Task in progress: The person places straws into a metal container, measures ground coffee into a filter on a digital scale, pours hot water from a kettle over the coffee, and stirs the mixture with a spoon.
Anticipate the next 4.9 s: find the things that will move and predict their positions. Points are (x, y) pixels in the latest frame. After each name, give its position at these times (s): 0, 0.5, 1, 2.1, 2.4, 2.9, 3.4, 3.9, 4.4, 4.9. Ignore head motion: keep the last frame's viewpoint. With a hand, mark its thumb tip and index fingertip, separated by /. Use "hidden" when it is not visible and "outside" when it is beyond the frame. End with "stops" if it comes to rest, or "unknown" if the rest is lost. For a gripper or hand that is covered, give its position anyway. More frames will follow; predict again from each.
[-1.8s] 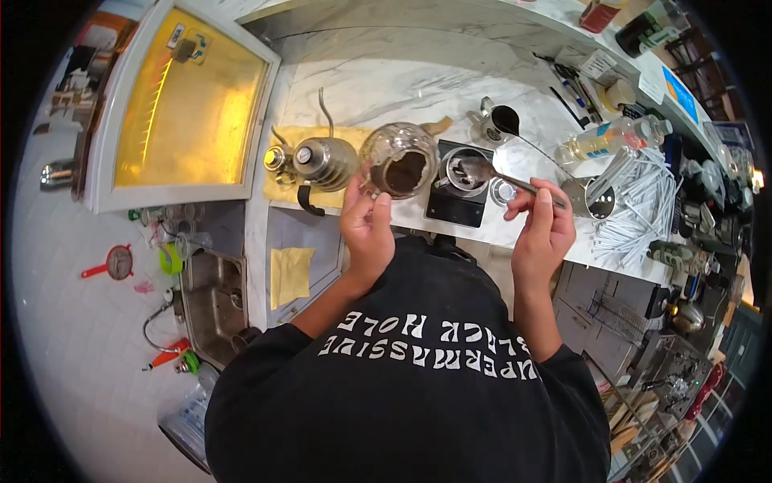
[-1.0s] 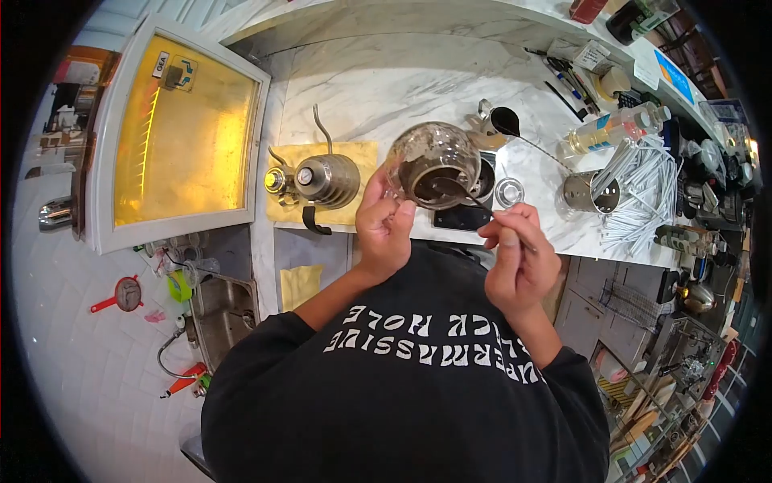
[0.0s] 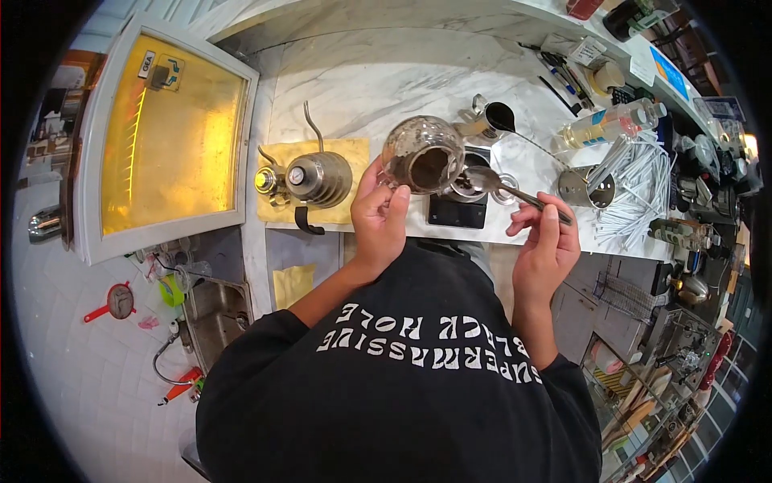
glass teapot with ground coffee: (423, 155) (411, 151) (440, 165) (411, 141) (426, 146) (441, 161) (415, 142) (425, 155) (441, 173) (443, 163)
metal spoon: (516, 193) (519, 184) (455, 202) (505, 180) (507, 187) (471, 194) (522, 180) (523, 196) (461, 214) (502, 201)
left hand: (405, 189)/(411, 180) (390, 183)/(397, 169) (409, 199)/(416, 207) (389, 171)/(393, 183) (404, 179)/(405, 188) (410, 194)/(412, 204) (393, 173)/(395, 186) (397, 187)/(406, 195) (408, 210)/(415, 209) (416, 198)/(421, 201)
right hand: (550, 208)/(537, 194) (530, 210)/(528, 190) (470, 218)/(464, 206) (513, 195)/(507, 179) (535, 214)/(528, 196) (480, 203)/(474, 189) (552, 198)/(542, 182) (545, 223)/(540, 207) (472, 226)/(470, 214) (532, 213)/(517, 198)

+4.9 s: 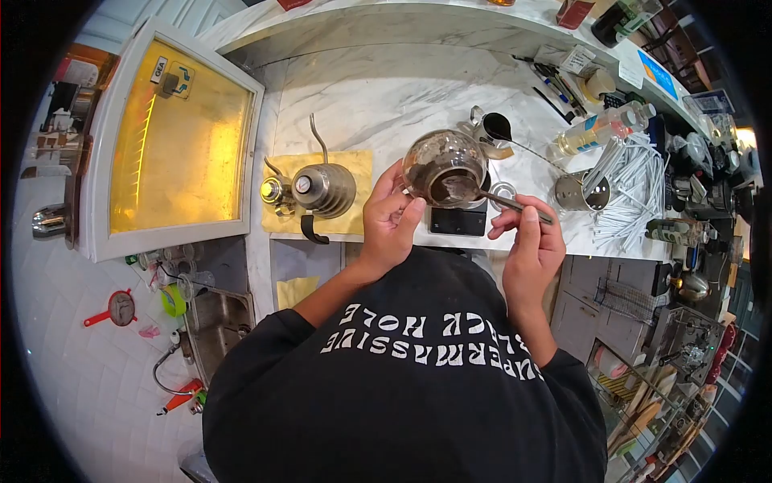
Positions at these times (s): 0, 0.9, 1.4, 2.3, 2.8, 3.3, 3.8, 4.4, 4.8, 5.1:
glass teapot with ground coffee: (445, 168) (435, 168) (443, 176) (413, 155) (442, 165) (449, 172) (436, 163) (430, 157) (448, 166) (452, 167)
metal spoon: (502, 200) (483, 205) (469, 209) (507, 184) (479, 201) (474, 205) (503, 188) (508, 187) (473, 197) (480, 200)
left hand: (421, 201)/(424, 205) (410, 200)/(417, 196) (420, 211)/(423, 214) (394, 183)/(396, 204) (415, 195)/(419, 209) (422, 205)/(426, 212) (416, 193)/(416, 206) (411, 185)/(416, 186) (421, 200)/(431, 195) (429, 202)/(434, 200)
right hand: (530, 210)/(516, 197) (504, 221)/(496, 207) (479, 221)/(474, 208) (514, 200)/(511, 188) (492, 215)/(488, 202) (485, 214)/(480, 203) (533, 198)/(520, 187) (518, 208)/(517, 195) (485, 209)/(481, 197) (491, 208)/(487, 195)

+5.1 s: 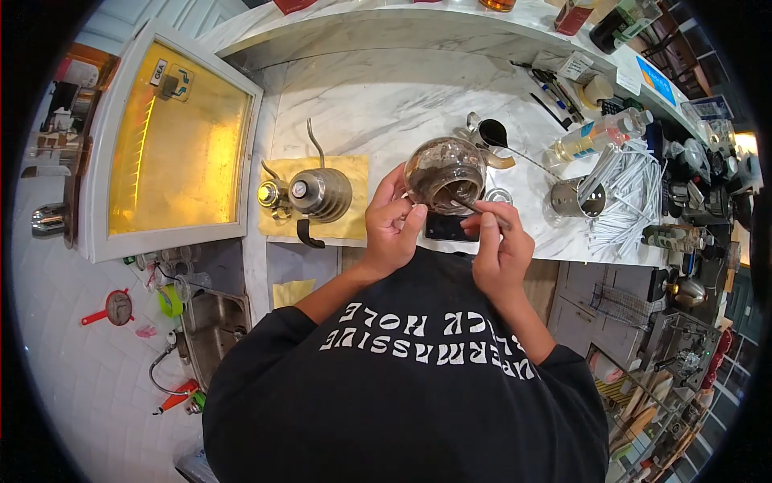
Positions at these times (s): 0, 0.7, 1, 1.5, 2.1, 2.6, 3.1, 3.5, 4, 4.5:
glass teapot with ground coffee: (445, 175) (424, 155) (423, 157) (445, 178) (428, 161) (416, 160) (433, 167) (434, 168) (416, 158) (415, 159)
metal spoon: (473, 208) (489, 194) (498, 187) (466, 208) (503, 193) (493, 186) (464, 193) (477, 196) (514, 185) (509, 180)
left hand: (422, 209)/(427, 207) (408, 185)/(411, 195) (407, 186)/(409, 194) (418, 207)/(422, 216) (407, 192)/(410, 176) (399, 189)/(399, 201) (407, 199)/(410, 196) (410, 200)/(414, 204) (397, 187)/(401, 200) (398, 185)/(399, 199)
right hand: (484, 216)/(480, 203) (496, 206)/(494, 194) (505, 209)/(502, 192) (477, 221)/(472, 209) (535, 204)/(520, 192) (498, 201)/(493, 187) (475, 207)/(469, 194) (483, 202)/(474, 190) (542, 197)/(529, 185) (516, 200)/(515, 184)

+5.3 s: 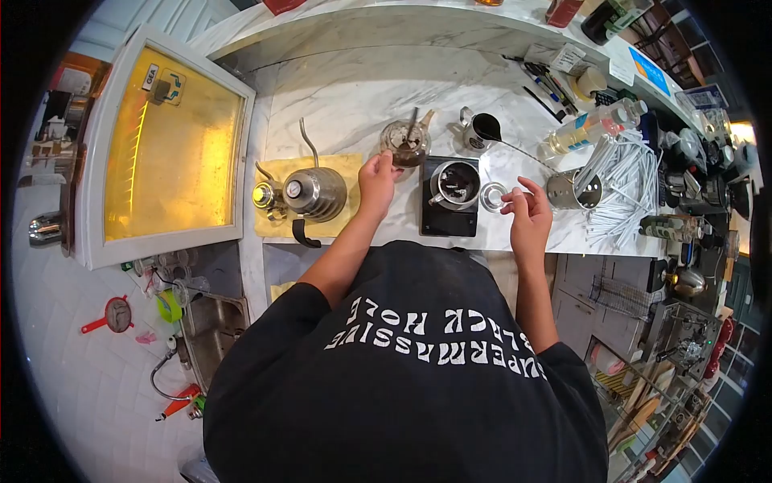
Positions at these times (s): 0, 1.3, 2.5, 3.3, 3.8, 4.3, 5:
glass teapot with ground coffee: (405, 141) (403, 122) stops
small steel gooseneck pot: (268, 197) (268, 197) (268, 197) (254, 189) (249, 175) (252, 251) (216, 315)
left hand: (386, 152)/(395, 160) (372, 263)/(361, 255) (256, 273)/(254, 268) (250, 280)/(249, 278) (247, 282)/(248, 279) (254, 303)/(252, 299) (246, 361)/(242, 358)
right hand: (516, 190)/(516, 178) (495, 261)/(496, 246) (270, 243)/(284, 224) (258, 195)/(267, 216) (254, 176)/(256, 197) (262, 251)/(275, 269) (228, 312)/(239, 320)

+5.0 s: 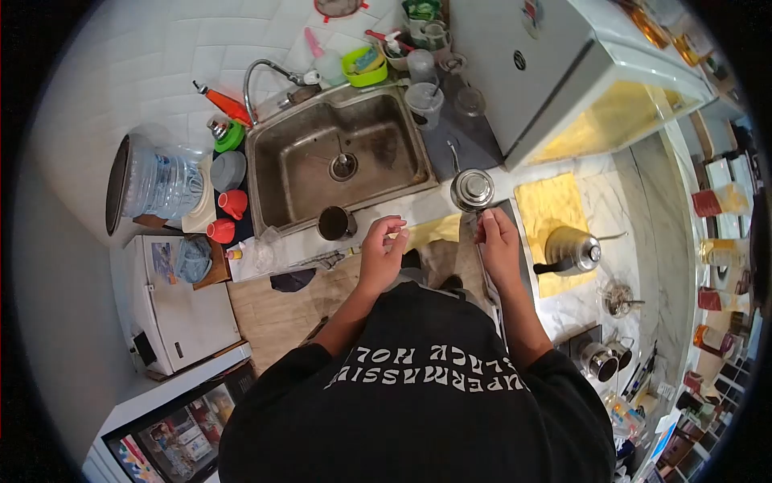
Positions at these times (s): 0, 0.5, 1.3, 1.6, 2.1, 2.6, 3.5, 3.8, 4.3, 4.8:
small steel gooseneck pot: (473, 191) (504, 91) hidden outside outside outside stops
left hand: (405, 231)/(402, 222) (408, 181)/(407, 172) (432, 148)/(430, 141) (419, 153)/(419, 146) (403, 155)/(404, 151) (402, 157)/(404, 154) (418, 207)/(422, 201) (451, 215)/(454, 210) (496, 241)/(499, 237) (516, 225)/(519, 220)
right hand: (487, 211)/(481, 228) (536, 129)/(528, 136) unknown

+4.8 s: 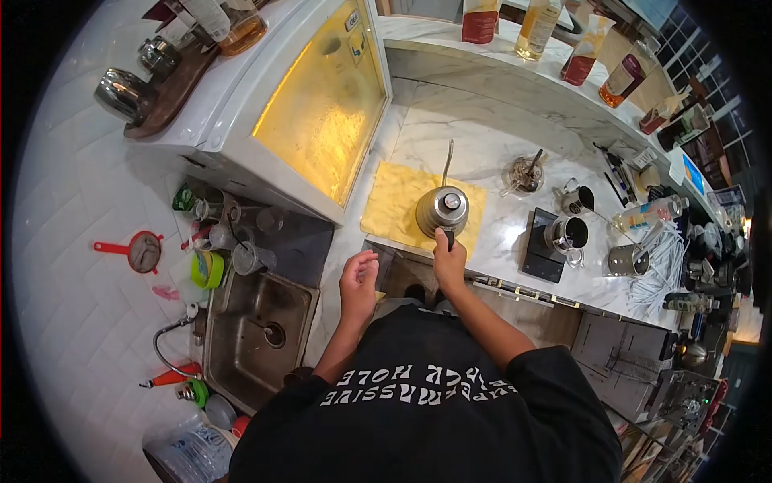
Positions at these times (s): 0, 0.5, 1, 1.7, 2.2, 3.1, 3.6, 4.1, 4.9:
large steel gooseneck kettle with black handle: (443, 211) (478, 242) (561, 310) (596, 312) (595, 310) (601, 314) stops
left hand: (372, 264)/(372, 255) (404, 248)/(404, 243) (491, 252)/(488, 241) (509, 253)/(506, 234) unknown
right hand: (438, 229)/(439, 251) (488, 273)/(487, 296) (572, 348)/(567, 366) (608, 341)/(604, 359) (608, 337)/(604, 354) (616, 338)/(611, 356) stops

